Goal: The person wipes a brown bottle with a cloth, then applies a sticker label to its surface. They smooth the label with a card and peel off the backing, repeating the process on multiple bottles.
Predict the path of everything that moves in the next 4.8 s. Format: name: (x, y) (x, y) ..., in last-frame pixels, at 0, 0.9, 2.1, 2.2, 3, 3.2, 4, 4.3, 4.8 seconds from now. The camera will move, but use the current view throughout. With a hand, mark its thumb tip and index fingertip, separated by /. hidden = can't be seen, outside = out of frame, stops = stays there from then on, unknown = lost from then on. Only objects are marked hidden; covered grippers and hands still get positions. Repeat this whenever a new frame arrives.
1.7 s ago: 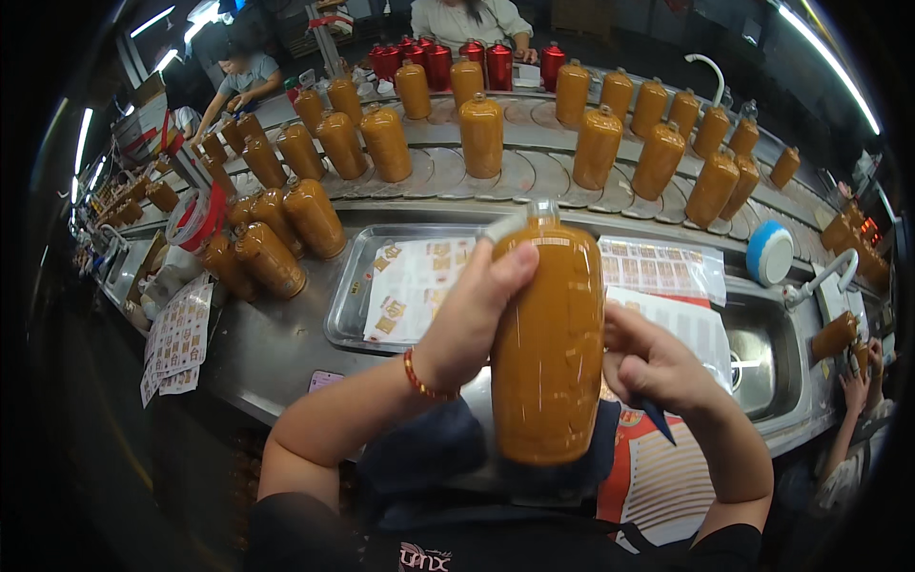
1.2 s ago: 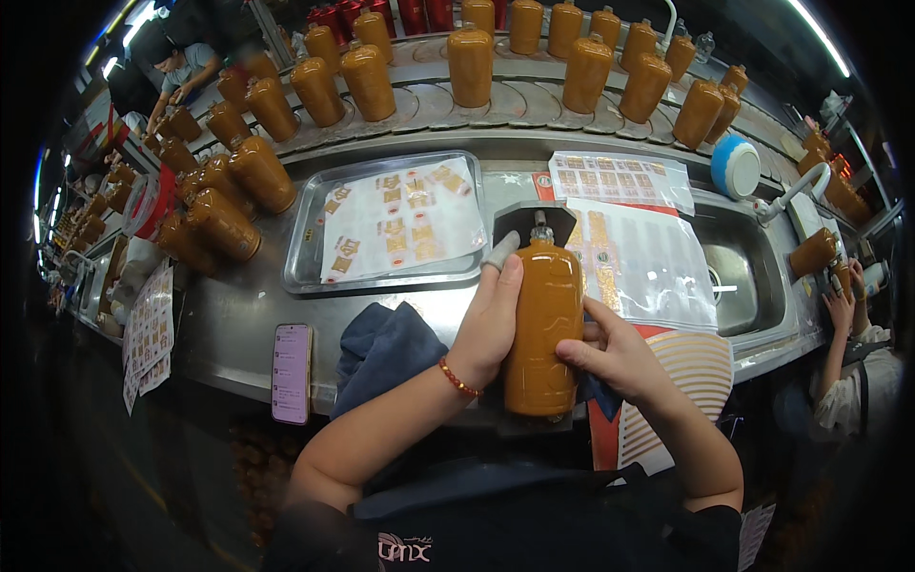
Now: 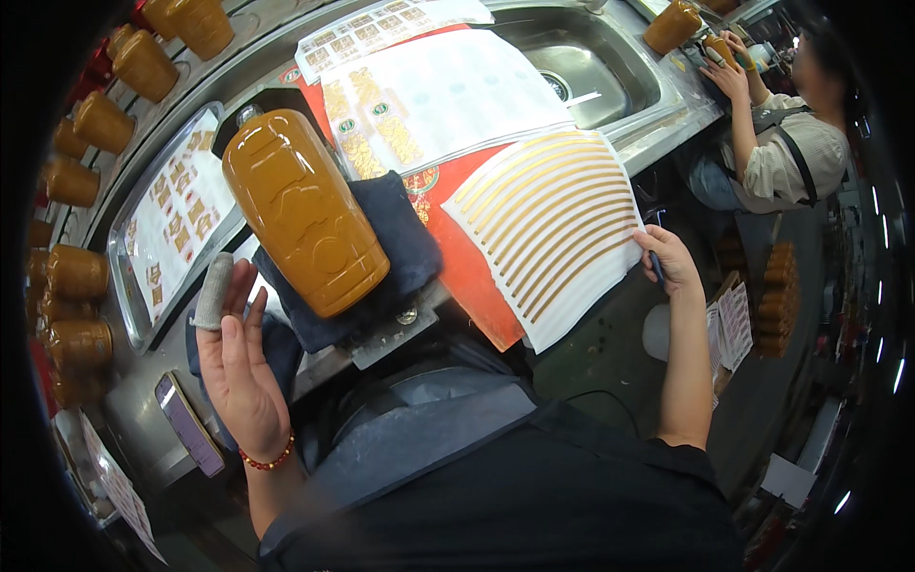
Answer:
thin gold decal strip: hidden (467, 364) (373, 304) (373, 301) (382, 290) stops
blue squeegee card: (656, 265) (626, 399) (481, 328) (482, 327) (491, 311) (488, 310) (483, 303) stops
left hand: (222, 317)/(222, 270) (425, 423)/(414, 289) (341, 329)/(293, 272) (341, 328)/(293, 271) (349, 318)/(293, 261) (349, 317)/(294, 261) (348, 311)/(306, 268) (351, 313)/(297, 260) (338, 309)/(284, 265)
right hand: (638, 230)/(633, 239) (596, 350)/(573, 324) (413, 295)/(425, 286) (414, 293)/(426, 285) (418, 272)/(436, 268) (419, 271)/(435, 268) (417, 266)/(430, 263) stops

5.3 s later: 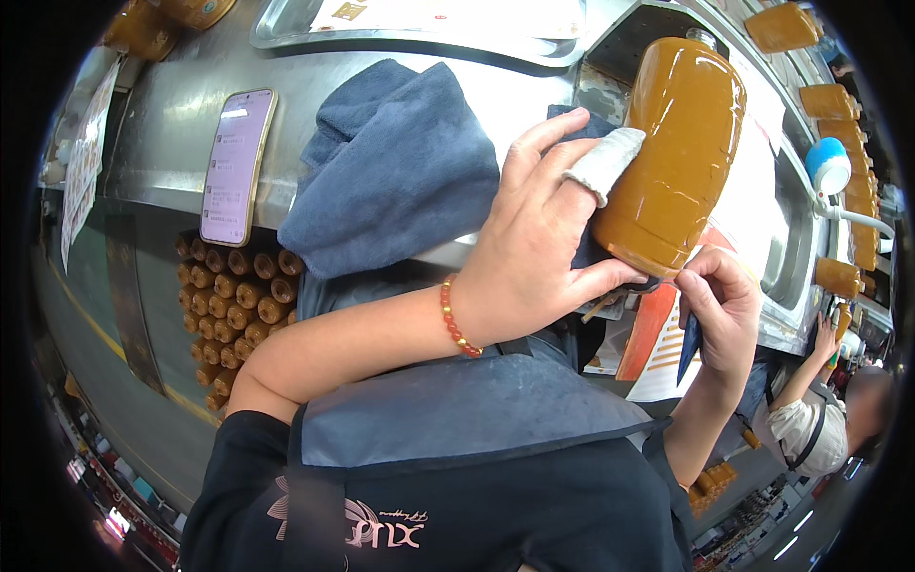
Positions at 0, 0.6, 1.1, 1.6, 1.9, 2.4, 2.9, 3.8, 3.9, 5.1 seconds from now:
thin gold decal strip: (650, 267) (656, 266) (660, 268) (653, 268) (649, 268) (644, 269) (639, 271) (631, 271) (632, 269) hidden
left hand: (625, 277)/(622, 152) (626, 256)/(603, 162) (625, 264)/(597, 183) (604, 291)/(637, 277) (551, 275)/(568, 256) (639, 281)/(675, 256) (639, 264)/(690, 150) (619, 268)/(652, 124) (621, 269)/(650, 124) (594, 289)/(631, 270)
right hand: (676, 275)/(682, 283) (679, 274)/(681, 277) (679, 267)/(682, 279) (677, 271)/(679, 278) (673, 272)/(674, 276) (670, 270)/(671, 275) (666, 280)/(672, 285) (664, 284)/(675, 289) (664, 285)/(675, 290) (653, 270)/(662, 278)

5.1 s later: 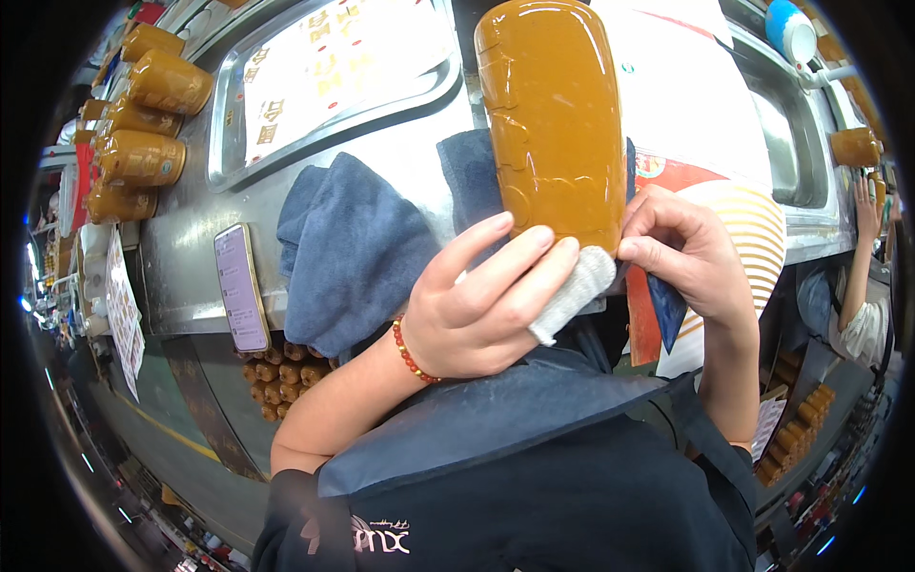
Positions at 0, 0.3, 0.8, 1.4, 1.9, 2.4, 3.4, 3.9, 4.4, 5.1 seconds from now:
brown glazed bottle: (553, 126) (549, 98) (554, 135) (559, 135) (559, 134) (556, 137) (556, 133) (555, 134) (554, 130) (551, 124)
thin gold decal strip: hidden hidden (580, 265) (593, 266) (601, 264) (582, 267) (583, 268) (574, 270) (583, 268) hidden
blue squeegee card: (666, 310) (668, 322) (677, 326) (691, 355) (699, 332) (671, 318) (674, 318) (666, 316) (676, 320) (662, 315)
left hand: (558, 293)/(577, 264) (605, 243)/(611, 166) (571, 264)/(537, 135) (570, 267)/(530, 146) (571, 262)/(544, 149) (567, 268)/(516, 141) (581, 260)/(546, 125) (572, 272)/(510, 132) (576, 257)/(552, 143) (561, 290)/(579, 264)
right hand: (615, 249)/(633, 252) (618, 256)/(638, 259) (627, 261)/(645, 263) (641, 294)/(663, 286) (662, 269)/(682, 269) (627, 253)/(640, 254) (623, 255)/(640, 257) (613, 256)/(634, 257) (628, 258)/(646, 257) (612, 254)/(633, 255)

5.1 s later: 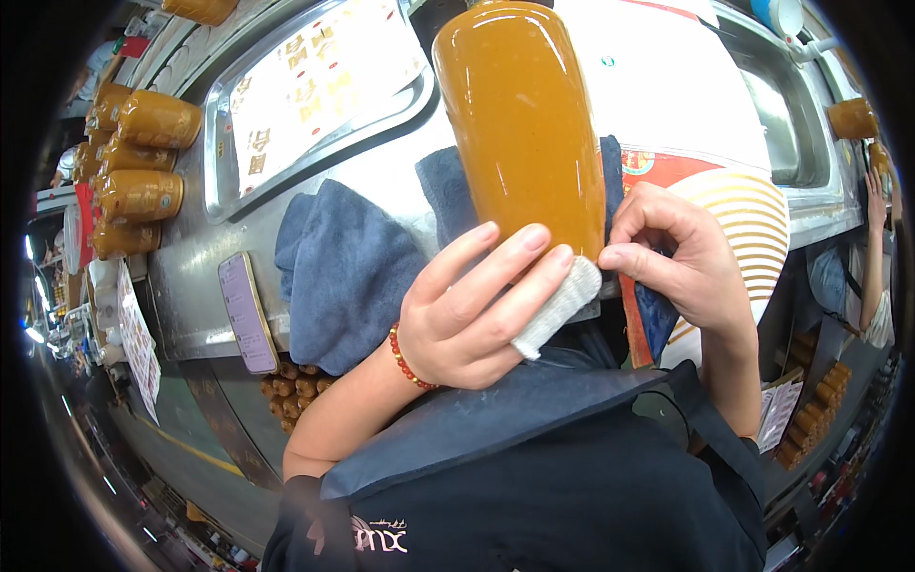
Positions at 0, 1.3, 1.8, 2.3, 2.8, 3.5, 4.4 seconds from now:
blue squeegee card: (655, 319) (650, 323) (648, 323) (653, 316) (634, 140) (613, 162) (645, 282)
left hand: (547, 301)/(562, 275) (548, 297)/(456, 161) (557, 297)/(471, 173) (549, 298)/(565, 265) (496, 298)/(514, 273) (517, 287)/(567, 264) (545, 264)/(484, 140)
right hand: (599, 260)/(622, 258) (599, 257)/(612, 238) (600, 260)/(612, 238) (596, 256)/(607, 234) (548, 92)/(521, 100) (475, 114)/(500, 82) (636, 270)/(648, 234)

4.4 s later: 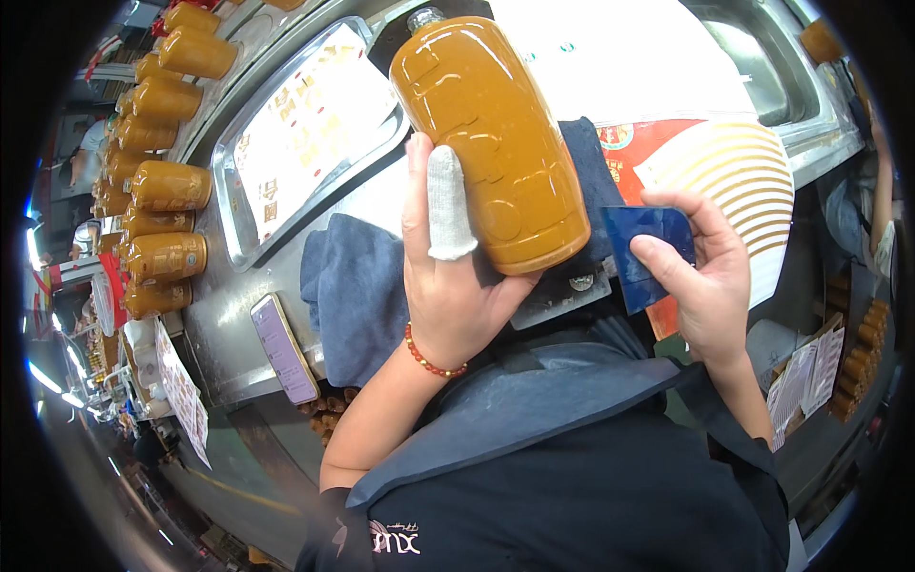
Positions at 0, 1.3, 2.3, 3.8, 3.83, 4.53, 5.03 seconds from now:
blue squeegee card: (646, 252) (626, 255) (615, 318) (628, 303) (630, 304) (623, 322) (629, 315)
left hand: (547, 253)/(455, 148) (551, 237)/(460, 138) (538, 265)/(453, 167) (524, 284)/(508, 249) (526, 286)/(506, 248) (537, 270)/(451, 185) (550, 271)/(458, 178)
right hand: (635, 241)/(641, 203) (612, 243)/(617, 223) (563, 249)/(594, 211) (571, 229)/(589, 208) (581, 219)/(594, 205) (573, 246)/(586, 180) (575, 245)/(583, 179)

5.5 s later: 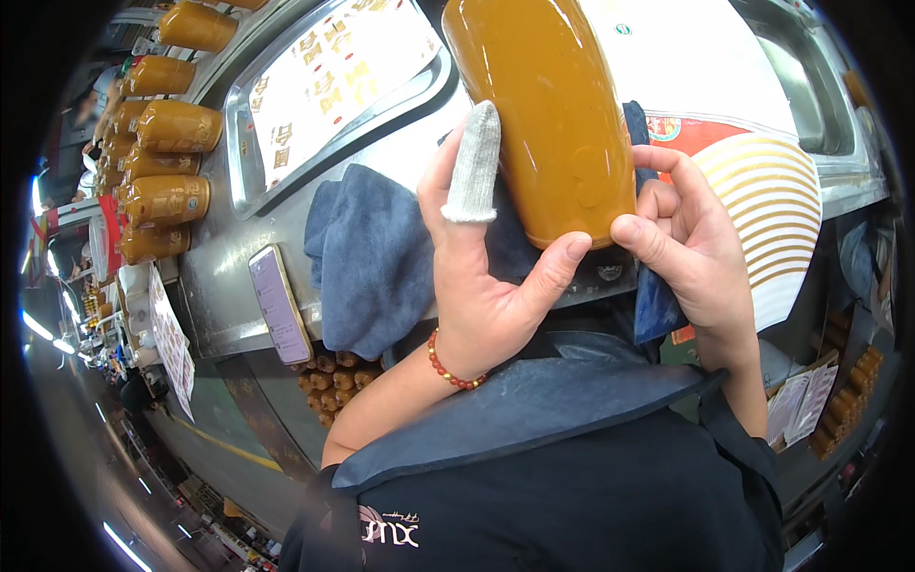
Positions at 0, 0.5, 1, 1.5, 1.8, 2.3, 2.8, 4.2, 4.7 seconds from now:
left hand: (575, 246)/(487, 128) (575, 253)/(485, 133) (556, 279)/(549, 235) (526, 264)/(549, 236) (532, 278)/(543, 239) (516, 273)/(543, 239) (544, 280)/(553, 245) (545, 283)/(561, 253) (573, 278)/(586, 241)
right hand: (610, 220)/(620, 158) (611, 218)/(619, 159) (610, 217)/(616, 158) (612, 219)/(616, 159) (609, 221)/(614, 162) (608, 216)/(610, 162) (607, 221)/(608, 159) (611, 217)/(615, 160) (642, 188)/(626, 158)

